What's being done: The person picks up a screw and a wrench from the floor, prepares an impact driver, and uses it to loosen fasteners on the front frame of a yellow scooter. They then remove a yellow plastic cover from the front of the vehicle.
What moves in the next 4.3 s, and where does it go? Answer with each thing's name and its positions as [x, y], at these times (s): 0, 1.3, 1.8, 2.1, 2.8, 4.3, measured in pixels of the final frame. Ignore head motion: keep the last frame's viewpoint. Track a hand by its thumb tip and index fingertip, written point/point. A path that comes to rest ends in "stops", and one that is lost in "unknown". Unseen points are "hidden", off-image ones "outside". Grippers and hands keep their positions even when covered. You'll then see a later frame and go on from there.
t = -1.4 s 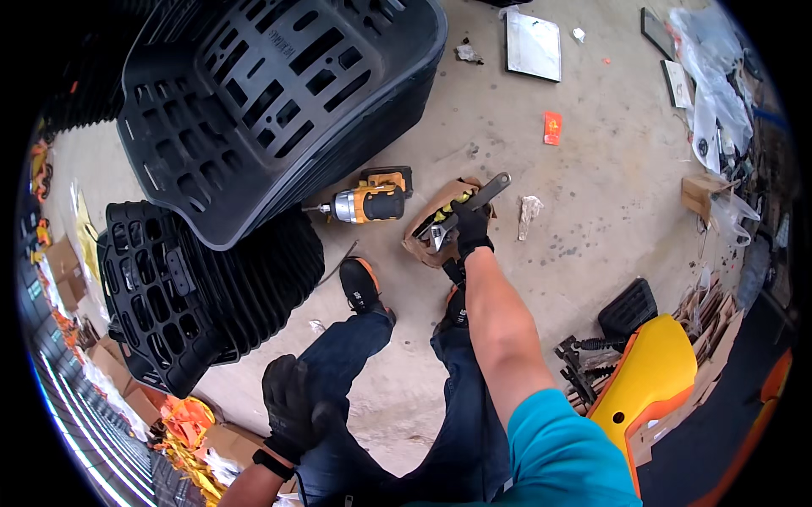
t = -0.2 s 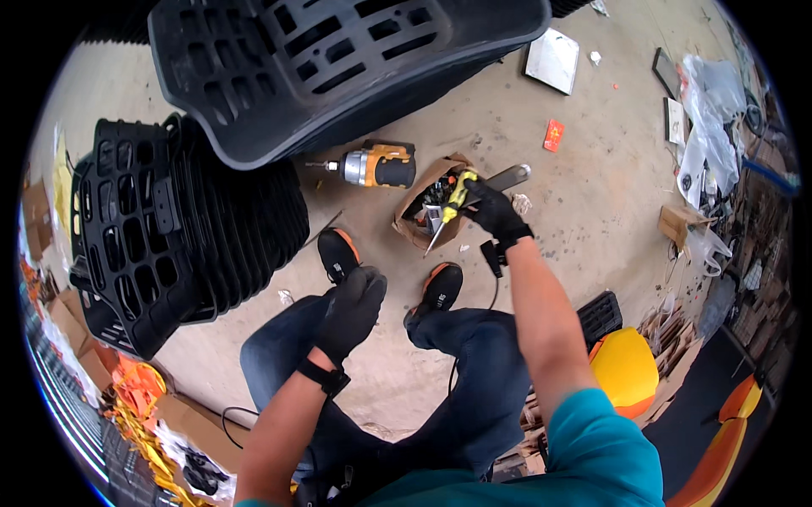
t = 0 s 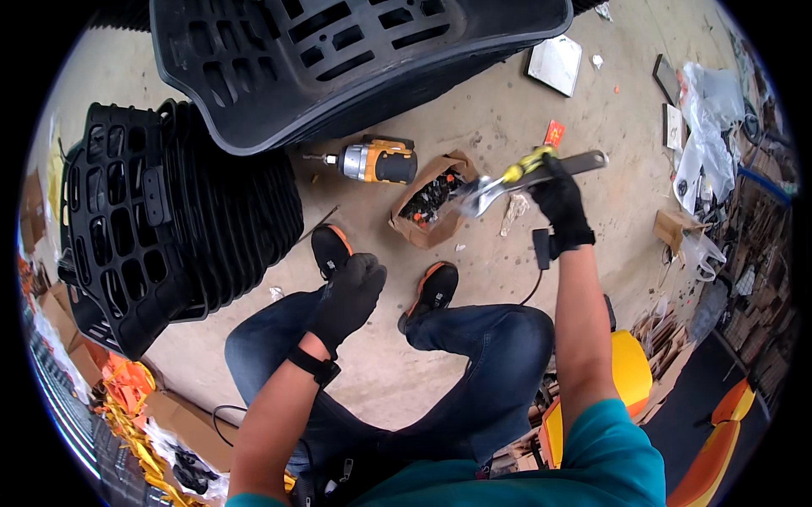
adjustable wrench: [533, 179] [508, 151] stops
yellow-handled screwdriver: [518, 170] [510, 107] stops
left hand: [382, 270]/[377, 267] [349, 199]/[344, 183] [349, 194]/[341, 178] [341, 197]/[331, 184] [319, 191]/[315, 185] [373, 227]/[362, 199]
right hand: [548, 158]/[535, 155] [526, 140]/[519, 146] [458, 162]/[452, 165] [458, 148]/[458, 154] [465, 173]/[460, 170] [425, 206]/[424, 198]

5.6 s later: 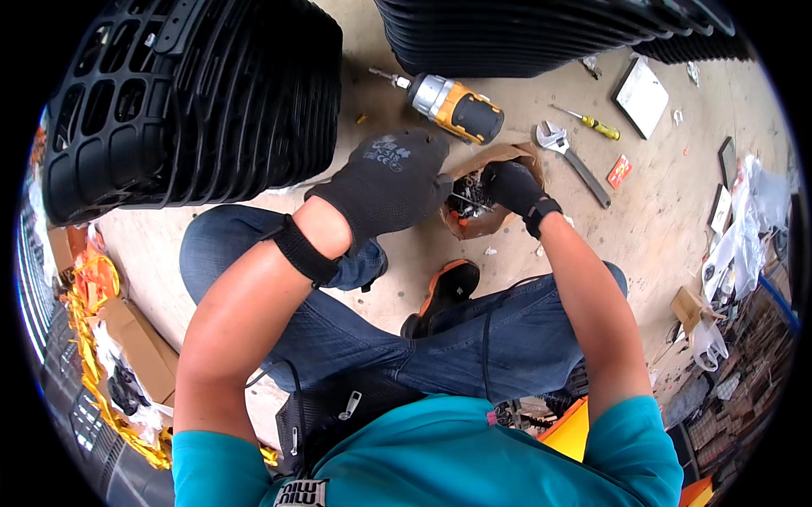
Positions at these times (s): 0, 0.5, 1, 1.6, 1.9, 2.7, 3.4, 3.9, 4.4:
yellow and black impact driver: [457, 109] [457, 109] [457, 109] [457, 109] [461, 117] [469, 138] hidden hidden hidden
dark socket bit: [381, 74] [381, 74] [381, 74] [381, 74] [381, 74] [354, 90] hidden hidden hidden
left hand: [444, 180]/[434, 149] [435, 170]/[438, 143] [441, 165]/[440, 153] [432, 173]/[427, 160] [404, 192]/[396, 183] [401, 243]/[402, 240] unknown
right hand: [487, 183]/[487, 182] [471, 178]/[458, 159] [467, 165]/[457, 155] [455, 183]/[444, 182] [475, 153]/[496, 123] [460, 168]/[458, 151] unknown

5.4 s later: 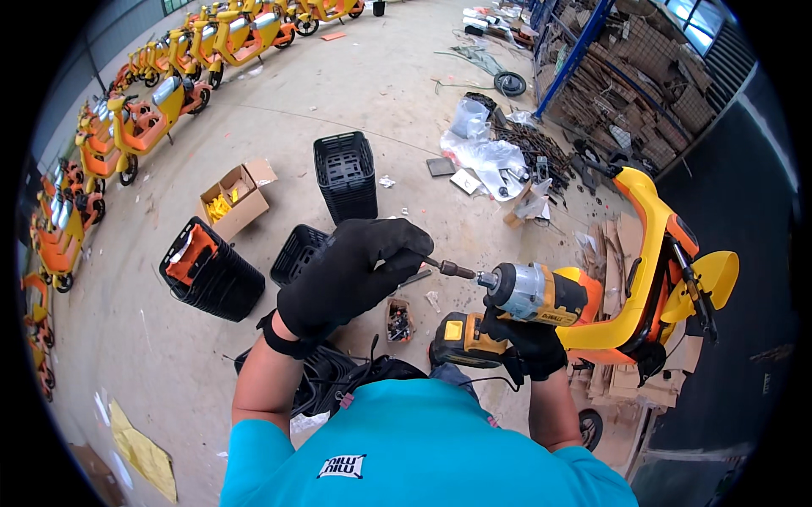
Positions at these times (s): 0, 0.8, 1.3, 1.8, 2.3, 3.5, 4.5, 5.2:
yellow and black impact driver: [527, 302] [542, 321] [558, 332] [538, 319] [518, 307] [480, 319] [506, 361] [537, 411]
dark socket bit: [457, 270] [497, 287] [543, 305] [474, 280] [454, 269] hidden hidden hidden
slim metal driver bit: [430, 261] [469, 271] [489, 294] [457, 274] [432, 257] hidden hidden hidden
left hand: [420, 262]/[428, 247] [451, 266]/[460, 254] [469, 282]/[482, 279] [483, 296]/[493, 271] [457, 256]/[464, 260] [398, 337]/[405, 319] [478, 339]/[494, 333] [544, 405]/[555, 406]
right hand: [495, 326]/[499, 297] [506, 342]/[506, 322] [556, 336]/[534, 333] [501, 339]/[508, 309] [493, 327]/[501, 301] [492, 325]/[480, 297] [498, 389]/[520, 347] [541, 419]/[552, 404]

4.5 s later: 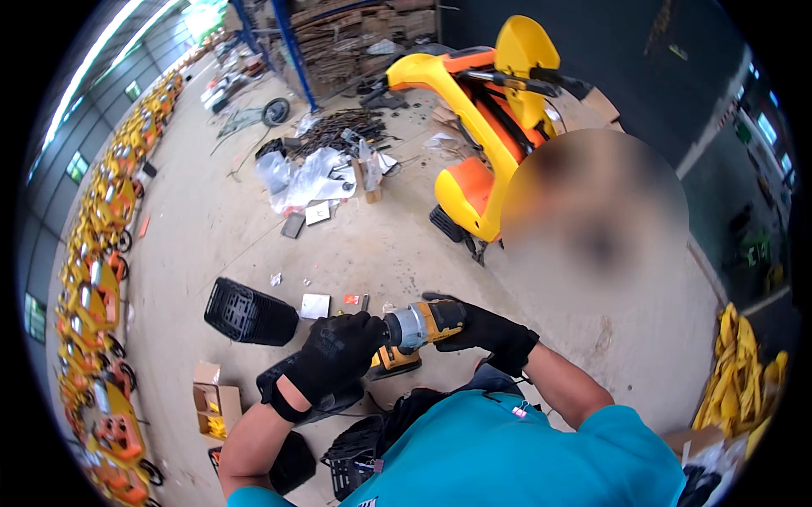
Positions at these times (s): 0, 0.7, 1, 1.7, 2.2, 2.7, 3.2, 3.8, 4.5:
yellow and black impact driver: [421, 327] [511, 316] [537, 304] [530, 264] [534, 246] [530, 246] [536, 259] [540, 273] [559, 291]
left hand: [374, 345]/[376, 331] [503, 308]/[514, 298] [534, 299]/[538, 294] [515, 251]/[521, 243] [514, 231]/[530, 222] [520, 226]/[521, 223] [521, 242]/[529, 241] [536, 270]/[525, 272] [544, 276]/[549, 273]
right hand: [440, 350]/[424, 303] [515, 319]/[509, 299] [542, 310]/[544, 294] [520, 264]/[532, 261] [529, 247]/[537, 242] [525, 249]/[536, 242] [528, 263]/[539, 257] [532, 278]/[543, 271] [552, 294]/[561, 291]

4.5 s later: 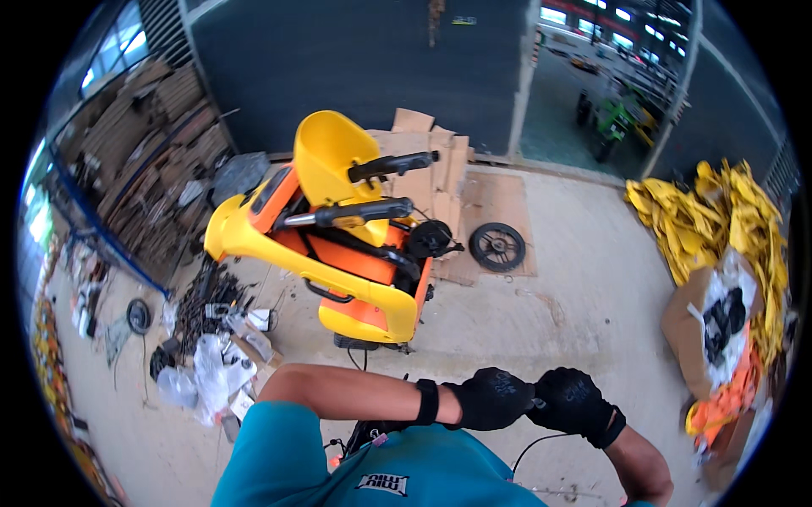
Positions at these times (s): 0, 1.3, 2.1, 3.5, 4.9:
yellow and black impact driver: [538, 401] [597, 406] [553, 436] [550, 400] [547, 398]
left hand: [519, 406]/[520, 399] [506, 436]/[510, 428] [517, 437]/[521, 423] [521, 398]/[519, 391] [501, 399]/[512, 389]
right hand: [535, 409]/[539, 398] [537, 431]/[536, 417] [546, 449]/[551, 425] [535, 414]/[547, 378] [548, 414]/[551, 377]

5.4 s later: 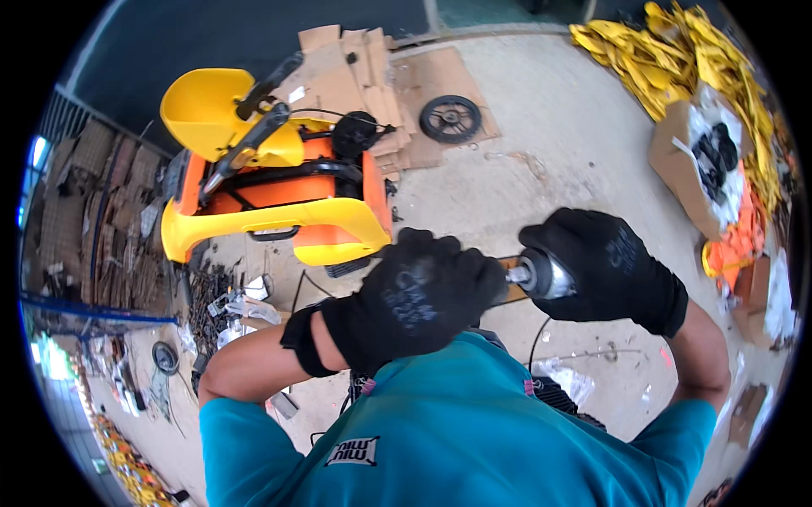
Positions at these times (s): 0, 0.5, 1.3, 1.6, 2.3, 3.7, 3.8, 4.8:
yellow and black impact driver: [543, 275] [581, 217] [500, 282] [500, 283] [530, 270] [537, 278] [538, 278] [516, 267]
dark socket bit: hidden [442, 223] [470, 236] [462, 237] [470, 206] [498, 241] [498, 242] [487, 217]
slim metal driver bit: hidden hidden hidden hidden hidden [490, 273] [490, 274] [487, 255]
left hand: [469, 295]/[475, 277] [420, 242]/[428, 234] [463, 217]/[469, 227] [441, 213]/[449, 216] [452, 202]/[468, 200] [474, 234]/[492, 237] [473, 234]/[490, 239] [463, 226]/[481, 225]
right hand: [550, 291]/[534, 238] [594, 230]/[594, 187] [526, 294]/[484, 244] [527, 296]/[488, 251] [539, 286]/[528, 223] [546, 290]/[549, 247] [548, 287]/[550, 247] [520, 282]/[523, 236]

